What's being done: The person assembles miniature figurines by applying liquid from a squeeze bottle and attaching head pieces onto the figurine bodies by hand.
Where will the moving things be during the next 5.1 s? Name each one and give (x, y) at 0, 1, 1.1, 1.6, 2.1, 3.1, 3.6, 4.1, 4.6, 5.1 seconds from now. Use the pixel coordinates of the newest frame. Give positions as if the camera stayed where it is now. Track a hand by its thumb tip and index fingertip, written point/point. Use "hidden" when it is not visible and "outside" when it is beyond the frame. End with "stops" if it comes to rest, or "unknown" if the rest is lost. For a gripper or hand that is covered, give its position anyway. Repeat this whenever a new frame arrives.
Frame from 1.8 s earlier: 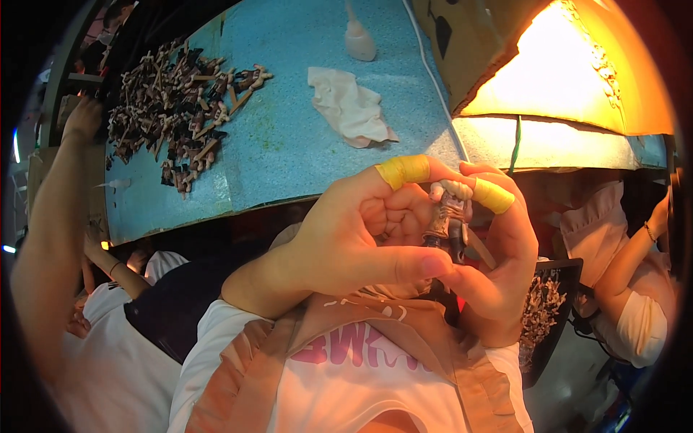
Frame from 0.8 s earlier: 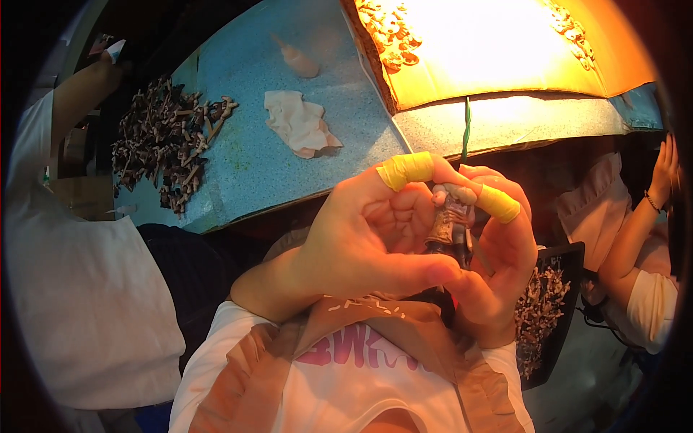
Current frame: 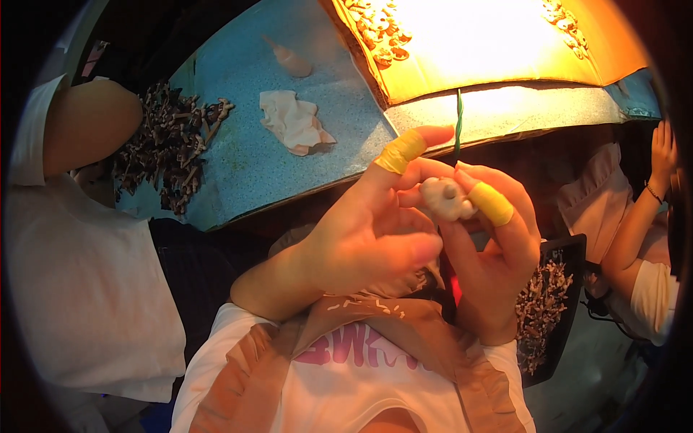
assembled miniature figurine with pale head: (445, 201) (330, 105) (292, 46) (219, 9) (199, 2) hidden hidden hidden hidden hidden
black plastic tray of figurines: hidden outside outside outside outside (190, 35) (179, 39) stops
left hand: (440, 243)/(440, 126) (322, 114)/(322, 53) (257, 51)/(276, 18) (188, 6)/(198, 5) (206, 3)/(197, 5) (221, 63)/(202, 55) (218, 152)/(159, 158) (209, 154)/(166, 172) stops
right hand: (441, 216)/(465, 177) (484, 113)/(499, 85) (473, 82)/(487, 60) (453, 78)/(482, 64) (457, 80)/(486, 64) (458, 82)/(487, 71) (446, 72)/(494, 58) (440, 71)/(485, 57) stops

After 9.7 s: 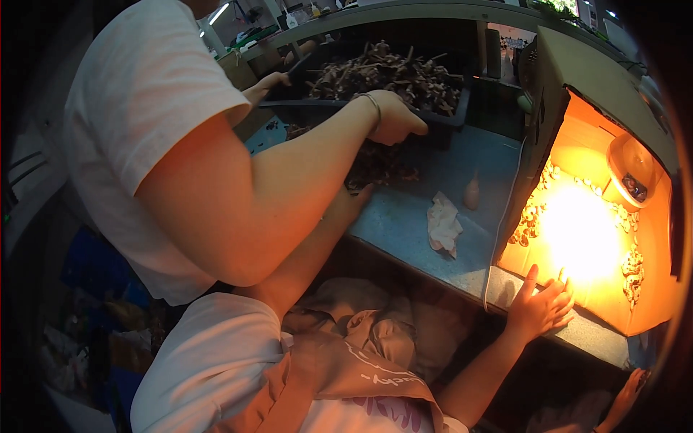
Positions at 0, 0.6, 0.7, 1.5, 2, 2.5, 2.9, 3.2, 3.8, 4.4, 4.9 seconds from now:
miniature figurine body with brown sword: hidden hidden hidden hidden hidden (402, 217) (416, 234) (412, 238) stops
translucent squeeze bottle with long nozzle: (472, 194) (472, 194) (472, 194) (472, 194) (472, 194) (487, 198) (432, 262) (417, 276) (386, 269) (386, 264) (390, 261)
left hand: (364, 176)/(334, 167) (376, 190)/(339, 165) (374, 190)/(338, 165) (393, 186)/(369, 151) (419, 176)/(425, 157) (398, 221)/(412, 209) (410, 247)/(421, 222) (407, 250)/(413, 228) (403, 250)/(407, 224) stops
right hand: (538, 269)/(556, 283) (539, 270)/(560, 284) (540, 270)/(561, 282) (544, 279)/(573, 281) (476, 288)/(508, 273) (476, 204)/(488, 197) (415, 282)/(464, 265) (401, 309)/(437, 290) (380, 294)/(386, 282) (373, 289)/(386, 278) (382, 285)/(395, 273)

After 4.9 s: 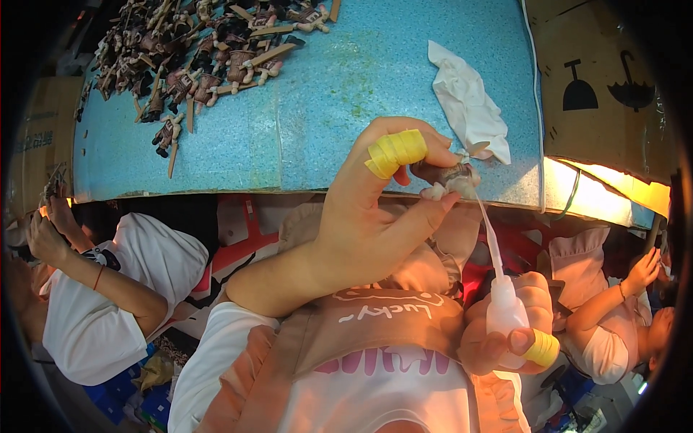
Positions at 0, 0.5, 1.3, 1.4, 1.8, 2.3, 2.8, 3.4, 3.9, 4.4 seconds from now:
miniature figurine body with brown sword: (450, 180) (440, 171) (408, 151) (403, 150) (378, 128) (447, 175) (485, 205) (459, 211) (459, 217) (467, 229)
small pale figurine head piece: hidden hidden hidden hidden hidden hidden (556, 224) (503, 217) (490, 224) (469, 259)
translucent squeeze bottle with long nozzle: (506, 315) (510, 307) (522, 73) (513, 63) stops
left hand: (434, 196)/(441, 157) (432, 193)/(438, 150) (417, 177)/(408, 130) (411, 175)/(400, 128) (383, 146)/(367, 93) (449, 196)/(447, 146) (485, 233)/(495, 184) (456, 237)/(462, 190) (450, 238)/(464, 193) (447, 257)/(472, 215)
right hand: (487, 332)/(517, 327) (484, 321)/(513, 324) (511, 88)/(514, 73) (500, 71)/(506, 60) (571, 167)/(597, 167) (571, 108)/(574, 100) (555, 243)/(562, 204) (492, 232)/(524, 226) (475, 238)/(499, 233) (474, 254)/(492, 227)

